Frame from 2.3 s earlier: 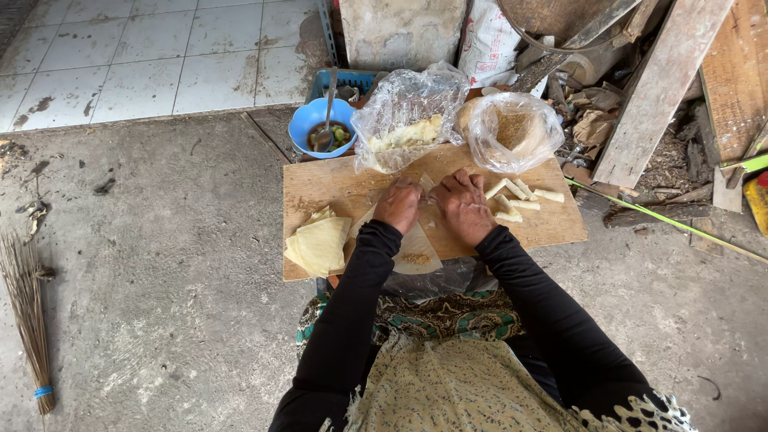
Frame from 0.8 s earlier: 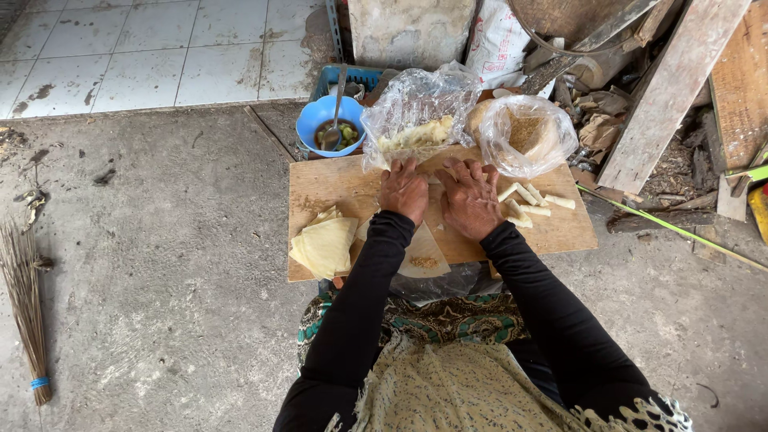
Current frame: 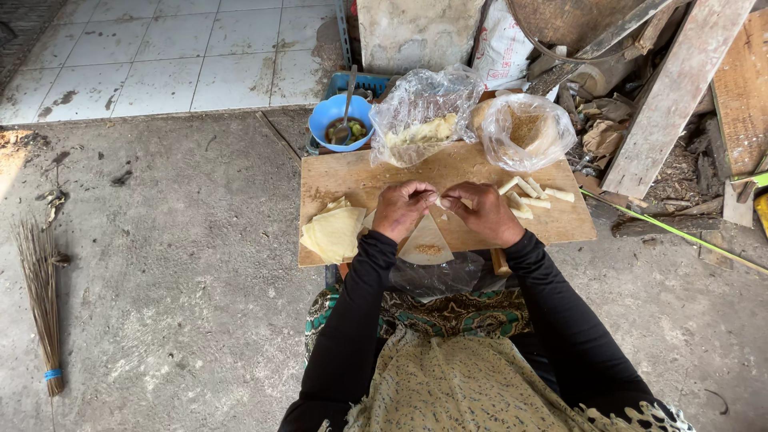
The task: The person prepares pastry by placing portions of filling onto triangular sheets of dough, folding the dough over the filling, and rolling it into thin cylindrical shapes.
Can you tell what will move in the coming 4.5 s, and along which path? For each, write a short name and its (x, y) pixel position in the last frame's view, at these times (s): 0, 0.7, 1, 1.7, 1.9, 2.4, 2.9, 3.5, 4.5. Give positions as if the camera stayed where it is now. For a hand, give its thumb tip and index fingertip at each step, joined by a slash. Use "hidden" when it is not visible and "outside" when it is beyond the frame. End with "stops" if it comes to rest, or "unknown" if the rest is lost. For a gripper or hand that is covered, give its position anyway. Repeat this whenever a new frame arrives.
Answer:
filled triangular dough sheet: (437, 200) (442, 239) (448, 246) (496, 208) (509, 198) (509, 198) (509, 198) hidden hidden
filled triangular dough sheet: (426, 244) (426, 244) (426, 244) (426, 244) (426, 244) (429, 245) (443, 238) (439, 230) (438, 222)
left hand: (433, 197)/(433, 193) (431, 224)/(433, 230) (433, 230)/(431, 243) (383, 245)/(379, 250) (400, 248)/(391, 245) (399, 241)/(395, 241) (423, 232)/(420, 228) (429, 233)/(427, 218) (429, 228)/(428, 234)
right hand: (443, 205)/(443, 198) (449, 247)/(444, 229) (451, 254)/(449, 237) (507, 201)/(506, 200) (453, 253)/(462, 246) (452, 256)/(461, 255) (461, 232)/(465, 231) (454, 254)/(445, 234) (458, 235)/(445, 226)

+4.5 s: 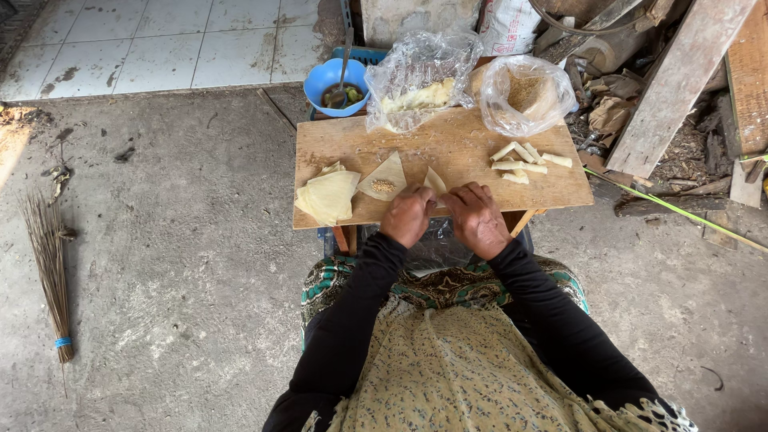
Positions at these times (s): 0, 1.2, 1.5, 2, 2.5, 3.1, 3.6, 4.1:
left hand: (428, 200)/(426, 205) (431, 213)/(432, 202) (439, 219)/(440, 206) stops
right hand: (455, 205)/(443, 195) (448, 202)/(457, 198) (441, 136)/(419, 118) (434, 137)/(421, 133) (436, 139)/(427, 135) (460, 191)/(439, 178) (427, 132)/(404, 112) (424, 138)/(400, 130)

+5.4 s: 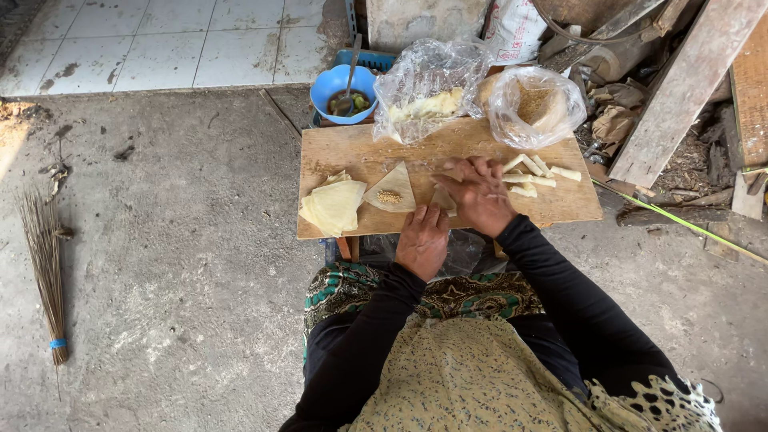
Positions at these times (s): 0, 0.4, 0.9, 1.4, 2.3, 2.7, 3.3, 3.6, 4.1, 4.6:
filled triangular dough sheet: (443, 200) (443, 201) (422, 204) (444, 202) (442, 201) (441, 198) (440, 192) (439, 191) (434, 177) hidden
left hand: (440, 230)/(439, 214) (440, 230)/(440, 213) (443, 232)/(441, 216) (436, 215)/(442, 210) (425, 213)/(431, 210) (424, 216)/(429, 208) (425, 214)/(431, 196) (429, 206)/(431, 184) (388, 191)/(389, 178) (371, 190)/(364, 187)
right hand: (450, 194)/(437, 180) (469, 192)/(452, 183) (414, 182)/(398, 168) (461, 189)/(455, 186) (456, 208)/(455, 204) (460, 212)/(453, 204) (459, 209)/(449, 192) (446, 204)/(445, 182) (440, 185)/(444, 173) (496, 175)/(507, 172)

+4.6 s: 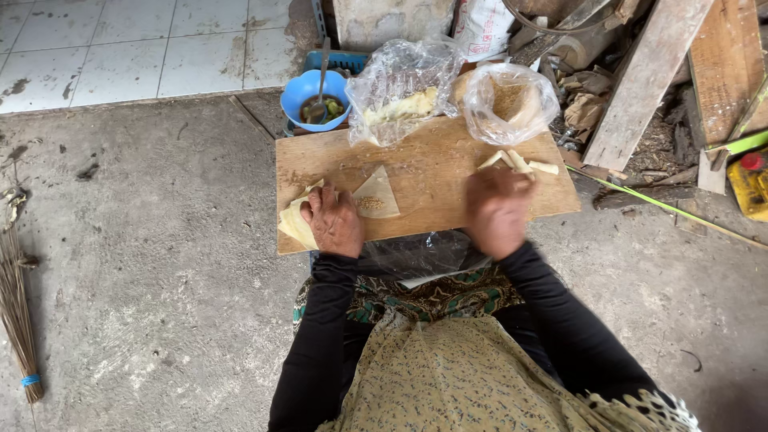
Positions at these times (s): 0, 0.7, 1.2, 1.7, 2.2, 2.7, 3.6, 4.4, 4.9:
filled triangular dough sheet: (376, 197) (392, 197) (391, 200) (403, 197) (403, 193) (402, 193) (400, 194) (401, 190) (400, 183)
left hand: (353, 200)/(346, 198) (377, 201)/(375, 200) (378, 203)/(376, 203) (392, 205)/(392, 192) (392, 210)/(395, 199) (395, 217)/(399, 210) (395, 215)/(390, 214) (390, 205)/(389, 201) (391, 213)/(390, 193)
right hand: (477, 176)/(488, 173) (412, 204)/(418, 203) (415, 210)/(418, 210) (419, 210)/(418, 204) (417, 220)/(414, 212) (421, 221)/(415, 213) (417, 215)/(412, 205) (416, 209)/(413, 203) (414, 210)/(413, 189)

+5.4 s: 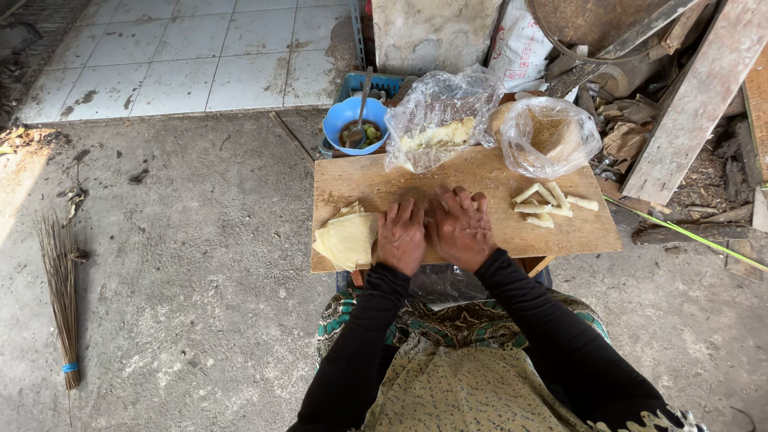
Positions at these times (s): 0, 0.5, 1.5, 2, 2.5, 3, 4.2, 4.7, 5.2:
filled triangular dough sheet: (430, 210) (425, 195) (450, 278) (440, 287) (432, 293) (438, 291) (510, 277) (498, 265) (511, 271)
bunch of thin pastry rolls: (547, 204) (547, 204) (547, 204) (524, 190) (500, 200) (540, 208) (585, 247) (548, 280) (518, 287)
left hand: (418, 224)/(418, 199) (396, 214)/(400, 191) (443, 282)/(447, 269) (445, 289)/(447, 274) (437, 292)/(440, 281) (444, 290)/(443, 279) (521, 239)/(519, 259) (501, 240)/(509, 255) (524, 297)/(516, 278)
right hand: (430, 219)/(436, 194) (433, 199)/(438, 190) (532, 225)/(535, 215) (506, 193)/(532, 174) (488, 197)/(494, 182) (541, 188)/(528, 188) (620, 233)/(585, 228) (574, 267)/(540, 259) (527, 268)/(505, 264)

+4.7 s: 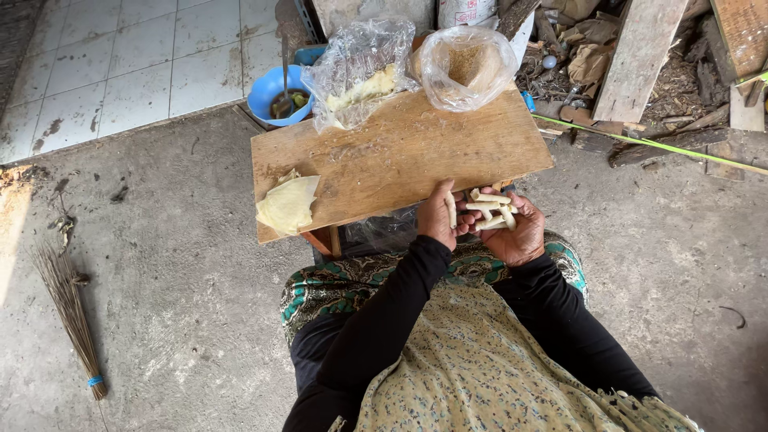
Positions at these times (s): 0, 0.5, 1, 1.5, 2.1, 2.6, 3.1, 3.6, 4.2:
bunch of thin pastry rolls: (491, 210) (471, 225) (447, 239) (431, 258) (442, 261) (425, 266) hidden hidden hidden
white plastic bag: hidden hidden hidden (403, 281) (408, 272) (416, 272) (416, 270) (425, 285) (415, 297)
plain triangular dough sheet: hidden hidden (294, 200) (294, 200) (294, 200) (294, 200) (294, 200) (294, 216) (351, 165)
left hand: (449, 184)/(461, 197) (479, 234)/(467, 217) (406, 227)/(405, 220) (411, 322)/(408, 324) (428, 292)/(419, 287) (428, 308)/(423, 304) (433, 297)/(428, 294) (414, 293)/(410, 283) (366, 270)/(374, 261)
right hand: (514, 193)/(483, 192) (481, 207)/(459, 207) (457, 215)/(439, 221) (424, 236)/(421, 246) (435, 242)/(431, 256) (421, 228)/(423, 231) (417, 248)/(423, 255) (315, 236)/(307, 218) (369, 174)/(362, 164)

